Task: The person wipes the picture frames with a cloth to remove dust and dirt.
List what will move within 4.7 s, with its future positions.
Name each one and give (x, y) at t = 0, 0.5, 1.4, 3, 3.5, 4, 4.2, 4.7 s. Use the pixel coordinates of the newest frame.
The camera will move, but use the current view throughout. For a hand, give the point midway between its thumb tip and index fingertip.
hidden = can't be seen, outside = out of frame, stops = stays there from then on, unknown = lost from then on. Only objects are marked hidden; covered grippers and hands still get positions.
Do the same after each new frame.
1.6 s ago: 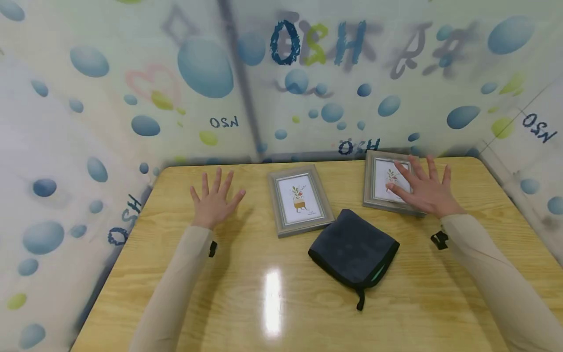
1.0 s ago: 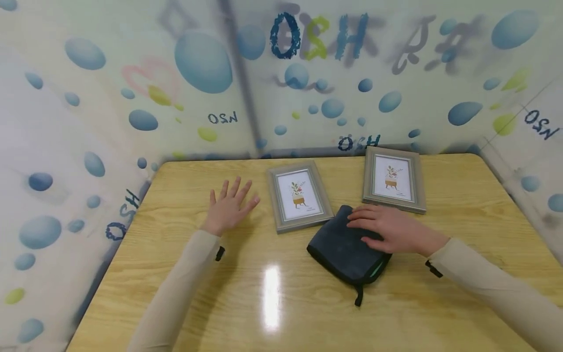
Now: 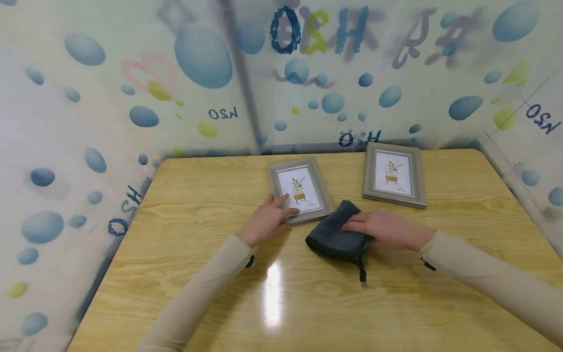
dark gray folded cloth: (340, 235) (353, 202) (341, 165) (315, 169) (319, 168) (310, 170) (329, 168) (303, 169)
gray picture frame with plant print: (299, 191) (304, 194) (315, 208) stops
left hand: (289, 219) (292, 224) (288, 238) (290, 231) stops
right hand: (347, 235) (365, 196) (352, 162) (309, 175) (307, 176) (304, 177) (319, 175) (294, 176)

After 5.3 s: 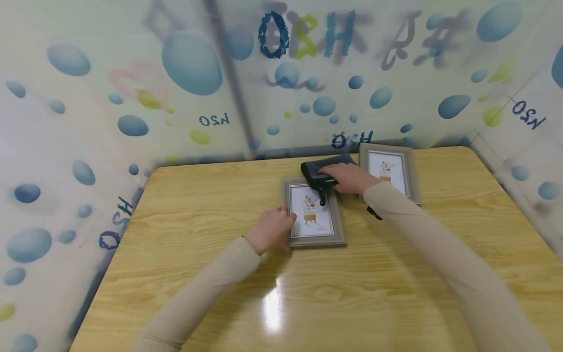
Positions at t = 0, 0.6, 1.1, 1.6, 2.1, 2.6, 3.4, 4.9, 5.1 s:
dark gray folded cloth: (326, 171) (302, 180) (323, 178) (303, 180) (319, 179) (334, 179) (336, 188) (330, 191) (332, 178)
right hand: (320, 180) (293, 191) (315, 189) (295, 192) (313, 190) (332, 192) (334, 202) (326, 204) (322, 186)

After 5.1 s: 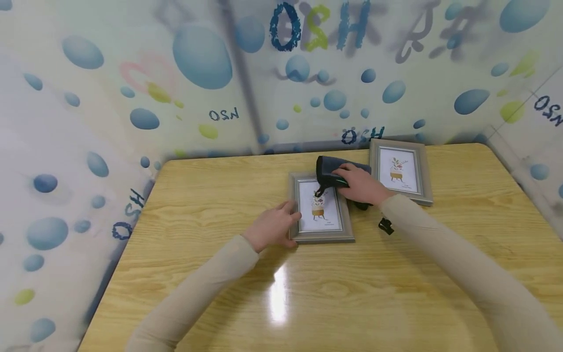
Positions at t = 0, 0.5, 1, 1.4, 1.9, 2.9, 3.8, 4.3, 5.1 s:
dark gray folded cloth: (341, 174) (344, 181) (348, 213) (342, 186) (342, 178) (342, 188) (312, 179) (328, 178) (314, 181)
right hand: (331, 182) (334, 188) (337, 220) (333, 187) (333, 182) (330, 195) (297, 191) (316, 193) (303, 196)

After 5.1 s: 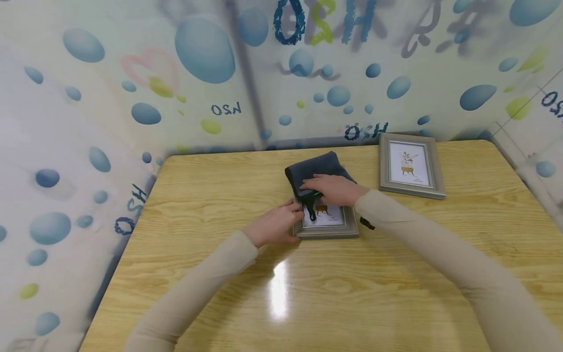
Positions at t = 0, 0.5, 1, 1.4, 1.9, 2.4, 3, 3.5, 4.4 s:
dark gray folded cloth: (318, 178) (344, 176) (318, 180) (348, 180) (321, 185) (345, 187) (322, 190) (352, 184) (331, 192)
right hand: (306, 193) (332, 188) (308, 196) (334, 195) (312, 200) (331, 205) (312, 206) (339, 202) (325, 212)

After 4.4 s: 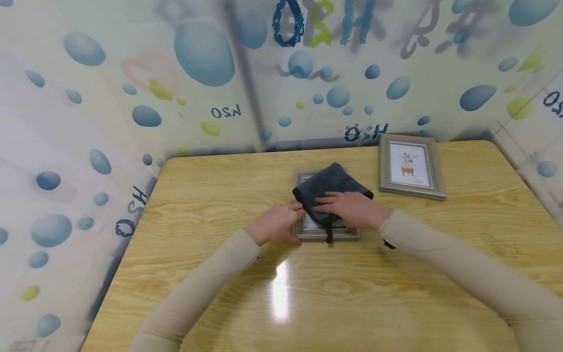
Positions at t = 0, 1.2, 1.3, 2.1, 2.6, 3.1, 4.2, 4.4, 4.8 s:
dark gray folded cloth: (331, 194) (332, 195) (338, 195) (330, 197) (349, 192) (349, 193) (341, 201) (349, 197) (328, 204)
left hand: (298, 233) (297, 232) (297, 232) (298, 233) (297, 233) (292, 203) (292, 195) stops
right hand: (325, 213) (324, 215) (330, 215) (321, 217) (340, 214) (341, 214) (329, 220) (336, 218) (317, 222)

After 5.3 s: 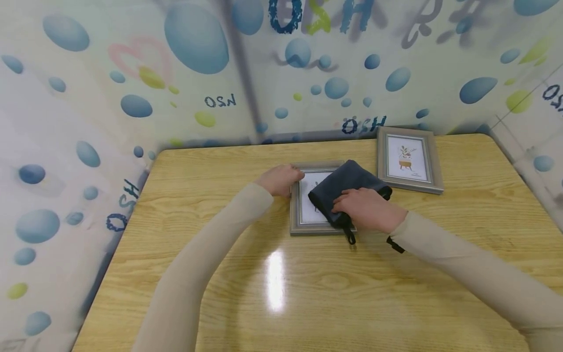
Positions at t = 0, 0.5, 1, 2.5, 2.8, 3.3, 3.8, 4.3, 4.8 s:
dark gray folded cloth: (347, 193) (322, 200) (348, 195) (320, 204) (334, 201) (337, 199) (314, 213) (343, 209) (313, 214)
right hand: (336, 214) (311, 220) (340, 217) (310, 224) (329, 222) (330, 220) (313, 232) (344, 226) (311, 233)

